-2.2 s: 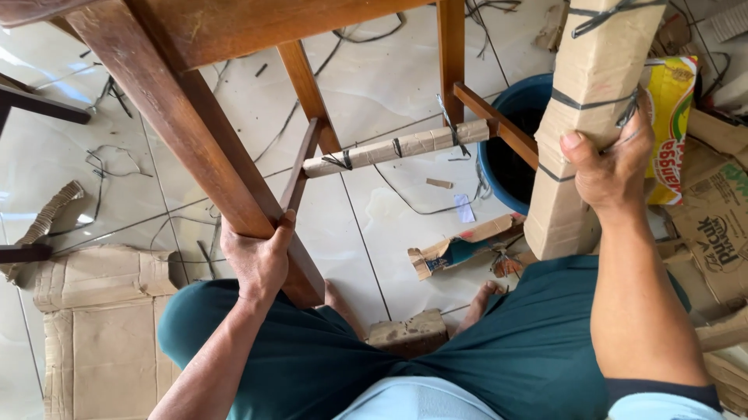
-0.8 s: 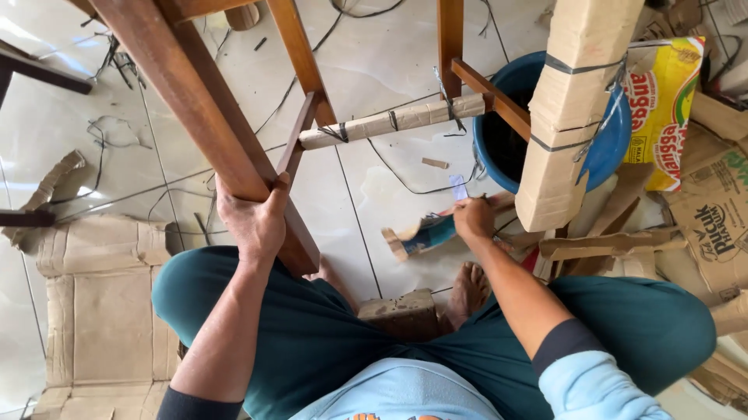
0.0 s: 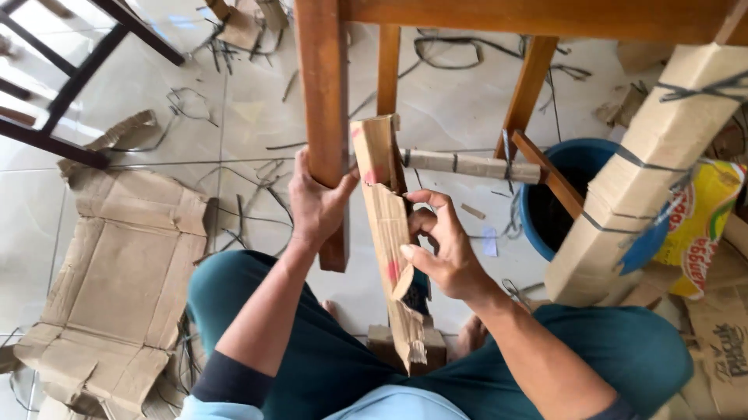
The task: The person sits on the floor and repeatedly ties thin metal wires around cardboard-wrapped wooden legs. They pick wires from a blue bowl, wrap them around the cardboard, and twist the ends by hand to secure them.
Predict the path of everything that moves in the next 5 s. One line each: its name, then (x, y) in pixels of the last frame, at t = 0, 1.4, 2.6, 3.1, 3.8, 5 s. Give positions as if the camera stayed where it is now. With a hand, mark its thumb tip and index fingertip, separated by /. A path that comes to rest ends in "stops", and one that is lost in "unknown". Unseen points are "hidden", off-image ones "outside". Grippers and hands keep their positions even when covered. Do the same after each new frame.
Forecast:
wooden chair: (467, 165) (437, 166) (428, 168) (419, 166) (449, 174) (440, 166)
long folded cardboard strip: (388, 233) (318, 128) (316, 141) (319, 137) (316, 134) (327, 154)
left hand: (360, 169)/(322, 151) (318, 174)/(315, 136) (324, 166)/(310, 131) (324, 166)/(311, 132) (314, 169)/(310, 139) (348, 234)/(310, 203)
right hand: (406, 251)/(410, 203) (374, 137)/(369, 137) (306, 47)/(323, 41) (370, 42)/(347, 22) (354, 64)/(357, 67) (383, 246)/(373, 235)

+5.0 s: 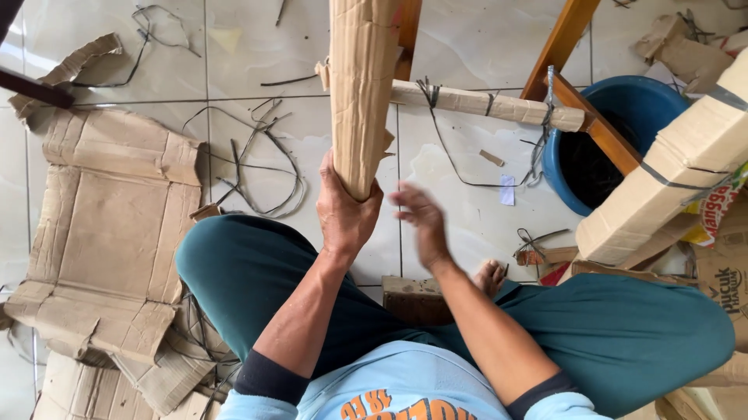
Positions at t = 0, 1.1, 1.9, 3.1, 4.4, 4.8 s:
blue plastic bowl: (614, 149) (453, 176) (423, 173) stops
left hand: (376, 185)/(332, 149) (376, 177)/(337, 146) (382, 172)/(335, 143) (370, 174)/(335, 149) (375, 176)/(335, 146) (328, 154)/(329, 156)
right hand: (410, 198)/(397, 185) (435, 238)/(434, 242) (357, 174)/(383, 124) (407, 170)/(401, 166) (382, 165)/(376, 166) (359, 169)/(339, 175)

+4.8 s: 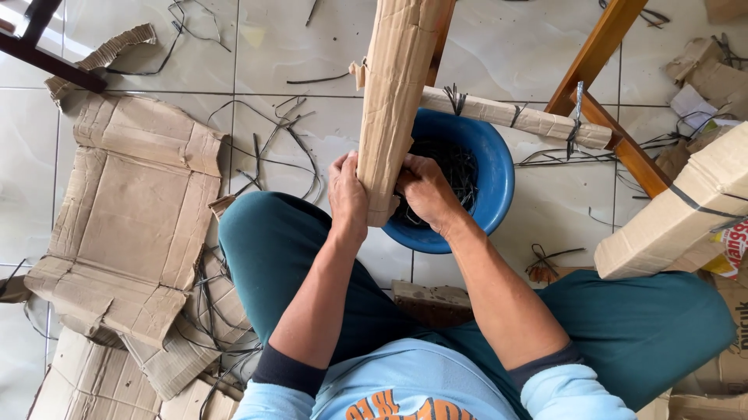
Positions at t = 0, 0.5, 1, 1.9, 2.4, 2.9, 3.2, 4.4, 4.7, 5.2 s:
thin dark tie wire: hidden hidden (322, 157) (374, 178) (339, 180) (352, 173) (350, 172) (358, 163) stops
left hand: (354, 153)/(354, 155) (363, 143)/(375, 156) (342, 155)/(354, 160) (368, 170)/(373, 166) (364, 183)/(374, 166) (360, 178)/(375, 167) (360, 176)/(375, 166) (358, 173)/(370, 173) stops
right hand: (386, 170)/(366, 174) (384, 168)/(365, 171) (403, 170)/(394, 165) (389, 191)/(377, 179) (365, 182)/(371, 190) (366, 184)/(373, 175) (377, 177)/(377, 181) (384, 186)/(378, 172) (380, 191)/(378, 185) (386, 188)/(393, 190)

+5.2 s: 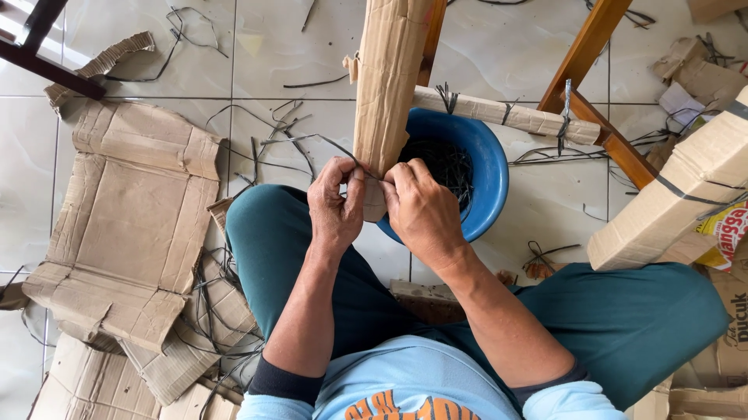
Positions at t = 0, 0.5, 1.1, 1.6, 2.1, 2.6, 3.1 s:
thin dark tie wire: (353, 159) (354, 156) (354, 167) (344, 166) (346, 168) (352, 174) (354, 179)
left hand: (357, 166)/(365, 170) (356, 162)/(362, 171) (348, 159)/(357, 166) (347, 167)/(357, 168) (338, 161)/(350, 164) (334, 160)/(344, 165) (330, 160)/(342, 170)
right hand: (382, 182)/(389, 184) (373, 185)/(366, 190) (376, 185)/(379, 177) (382, 186)/(375, 181) (378, 171)/(359, 156) (377, 184)/(379, 195) (395, 183)/(390, 205)

